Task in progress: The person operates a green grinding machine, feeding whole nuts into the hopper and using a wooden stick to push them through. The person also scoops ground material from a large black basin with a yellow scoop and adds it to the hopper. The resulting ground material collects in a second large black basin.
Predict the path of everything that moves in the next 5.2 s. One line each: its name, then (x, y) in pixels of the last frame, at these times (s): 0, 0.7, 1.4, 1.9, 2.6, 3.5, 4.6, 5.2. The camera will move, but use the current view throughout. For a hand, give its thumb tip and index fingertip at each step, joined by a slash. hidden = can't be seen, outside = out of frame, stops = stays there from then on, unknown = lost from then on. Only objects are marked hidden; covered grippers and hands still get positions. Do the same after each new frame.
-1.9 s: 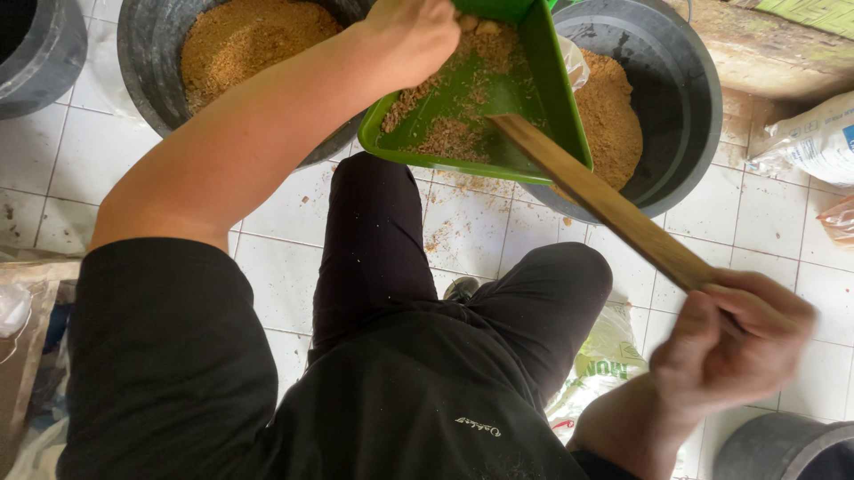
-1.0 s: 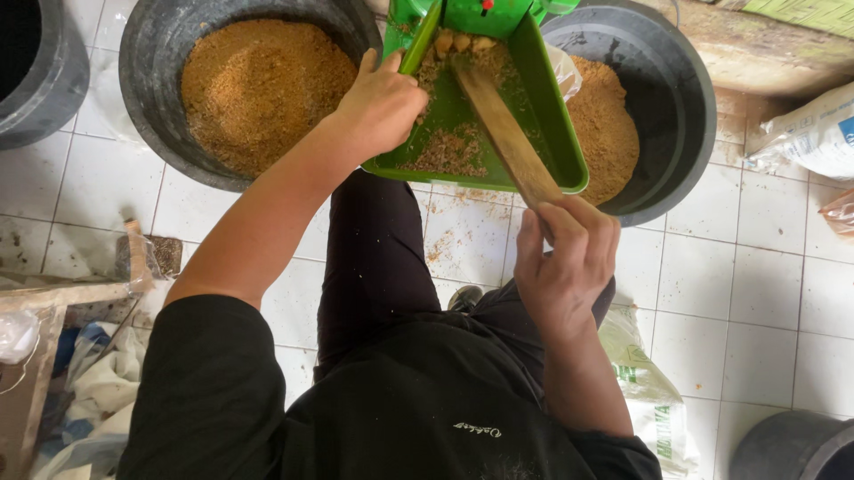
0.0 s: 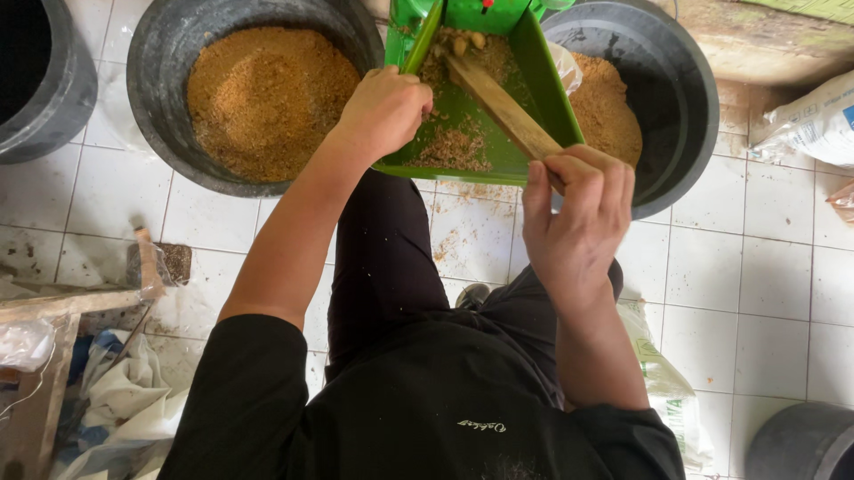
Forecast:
flat wooden stick: (512, 121) (491, 124) (493, 101) (526, 133) (501, 128) (582, 146) (569, 86) (567, 107)
left hand: (417, 110)/(421, 109) (418, 110)/(421, 106) (418, 111)/(421, 107) (417, 77)/(420, 73) (417, 82)/(421, 64) (494, 152)/(480, 145) (501, 134)/(477, 144) (492, 134)/(473, 140)
right hand: (525, 153)/(543, 158) (497, 168)/(515, 165) (494, 161)/(505, 156) (544, 202)/(560, 196) (499, 183)/(515, 172) (598, 197)/(611, 198) (603, 114)/(617, 126) (583, 141)/(597, 156)

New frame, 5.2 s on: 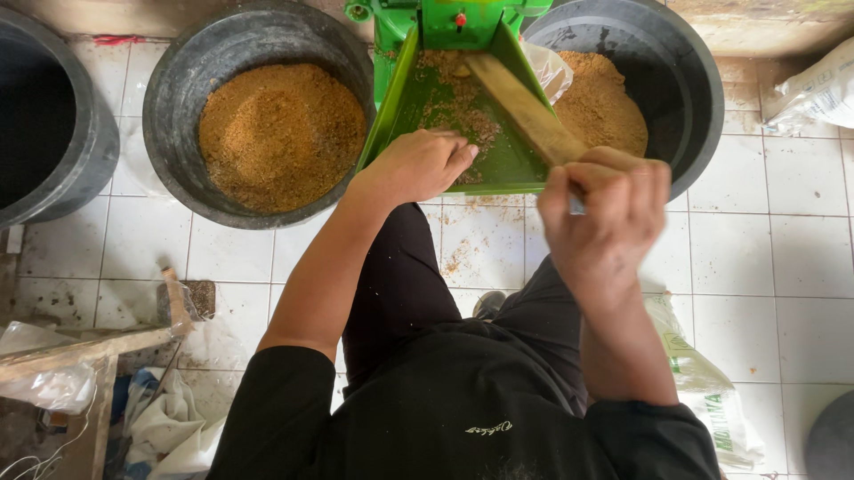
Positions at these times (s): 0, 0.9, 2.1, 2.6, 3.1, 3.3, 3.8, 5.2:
flat wooden stick: (532, 120) (500, 132) (567, 208) (572, 201) (564, 180) (555, 163) (514, 149) (523, 158)
left hand: (474, 149)/(459, 155) (412, 128)/(414, 113) (460, 76)/(464, 77) (473, 61)/(476, 67) (459, 64)/(461, 69) (445, 38)/(439, 44) (442, 1)/outside outside
right hand: (554, 151)/(567, 164) (509, 168)/(520, 171) (614, 280)/(635, 283) (609, 267)/(630, 267) (595, 240)/(615, 237) (581, 231)/(603, 224) (559, 221)/(578, 210) (478, 25)/(465, 25)

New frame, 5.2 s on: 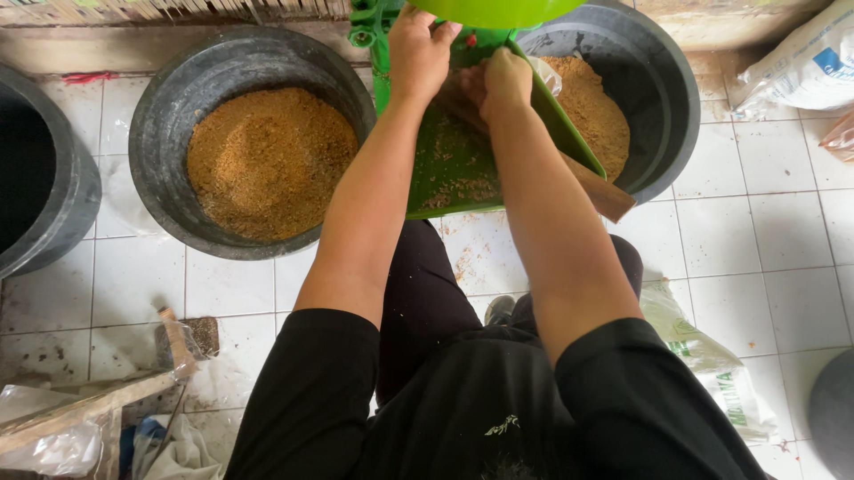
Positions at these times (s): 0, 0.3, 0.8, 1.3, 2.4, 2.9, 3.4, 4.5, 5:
flat wooden stick: (567, 168) (567, 168) (567, 168) (510, 133) (576, 176) (550, 138) (586, 186) (611, 166) (690, 217)
right hand: (492, 37)/(478, 37) (465, 26)/(471, 43) (466, 18)/(469, 32) (483, 102)/(499, 82) (595, 228)/(617, 215) (566, 200)/(578, 180) (639, 246)/(651, 233) (716, 215)/(728, 211) (831, 288)/(834, 284)

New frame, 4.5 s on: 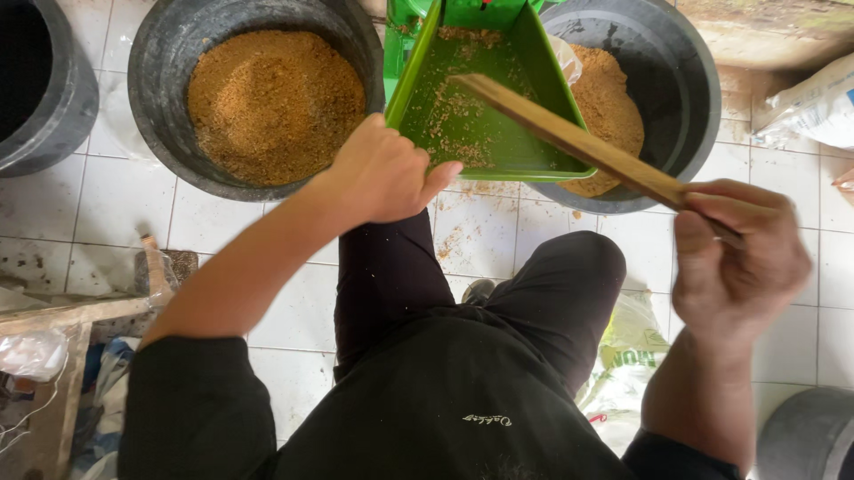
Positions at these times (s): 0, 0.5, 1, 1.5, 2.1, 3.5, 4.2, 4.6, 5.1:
flat wooden stick: (596, 152) (668, 219) (676, 249) (542, 110) (495, 107) (596, 137) (575, 147) (600, 158) (610, 204)
left hand: (449, 169)/(399, 185) (485, 147)/(474, 162) (506, 105)/(514, 86) (489, 143)/(439, 174) (473, 152)/(437, 151) (455, 29)/outside (436, 51)/(437, 13) (424, 76)/(414, 29) (422, 91)/(413, 59)
right hand: (686, 213)/(699, 211) (784, 306)/(790, 304) (814, 358)/(816, 355) (565, 183)/(575, 166) (504, 181)/(510, 165) (670, 216)/(675, 213) (671, 222)/(679, 218) (710, 265)/(710, 256) (733, 305)/(723, 296)

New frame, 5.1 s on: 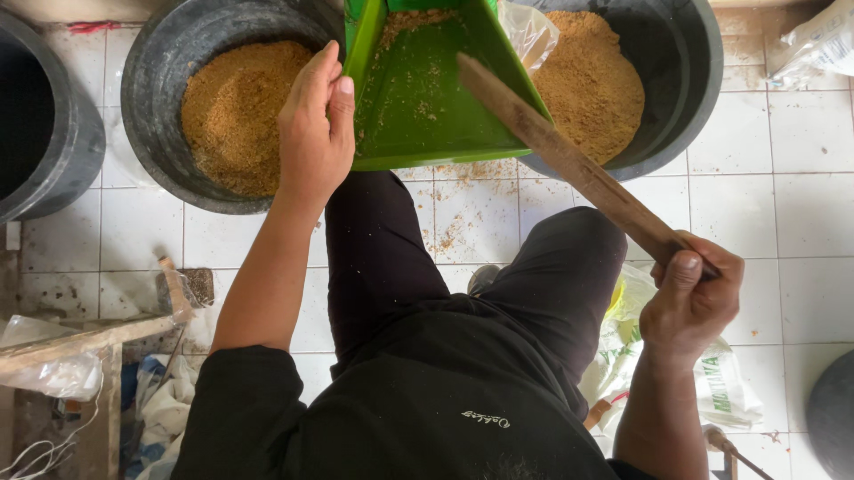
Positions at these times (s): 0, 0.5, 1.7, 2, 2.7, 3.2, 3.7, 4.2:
flat wooden stick: (582, 173) (745, 250) (596, 160) hidden hidden hidden hidden hidden
yellow plastic scoop bowl: (617, 296) (617, 296) (614, 278) (607, 283) (595, 282) (636, 254) (303, 125) (317, 105)
left hand: (349, 82)/(339, 52) (437, 117)/(415, 107) (483, 111)/(458, 68) (467, 116)/(451, 70) (467, 111)/(455, 89) (219, 171)/(198, 159) (194, 218)/(207, 220) (132, 221)/(150, 223)
right hand: (706, 265)/(699, 256) outside/(844, 362) (589, 283)/(595, 283) (607, 303)/(613, 305) (603, 299)/(604, 307) (689, 289)/(697, 267) (354, 119)/(338, 81) (349, 115)/(339, 74)

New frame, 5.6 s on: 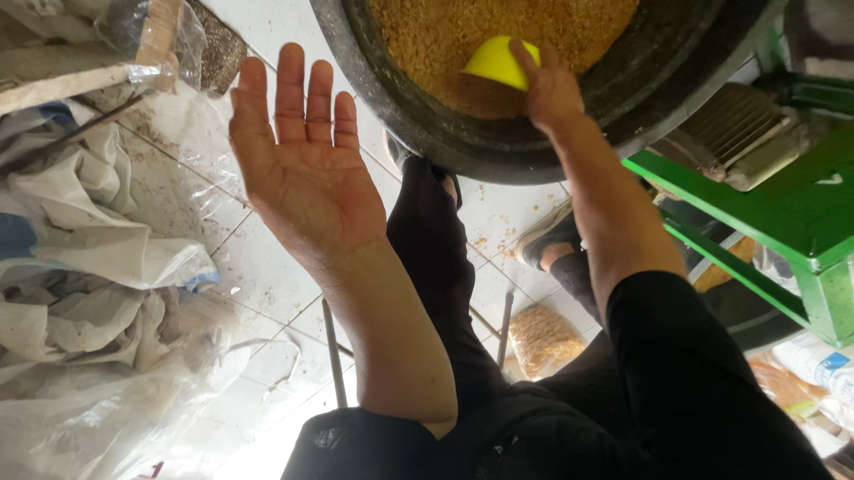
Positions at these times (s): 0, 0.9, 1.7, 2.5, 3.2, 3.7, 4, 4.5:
yellow plastic scoop bowl: (498, 75) (485, 90) outside outside (477, 78) (484, 72) (464, 51) (464, 51)
left hand: (233, 113)/(248, 60) (224, 111)/(236, 63) (224, 105)/(240, 64) (232, 96)/(251, 47) (248, 101)/(270, 54) (240, 92)/(267, 51) (235, 91)/(263, 52) (241, 97)/(263, 53)
right hand: (545, 90)/(511, 38) (516, 84)/(509, 60) outside outside (505, 104)/(483, 60) (496, 77)/(472, 30) outside outside

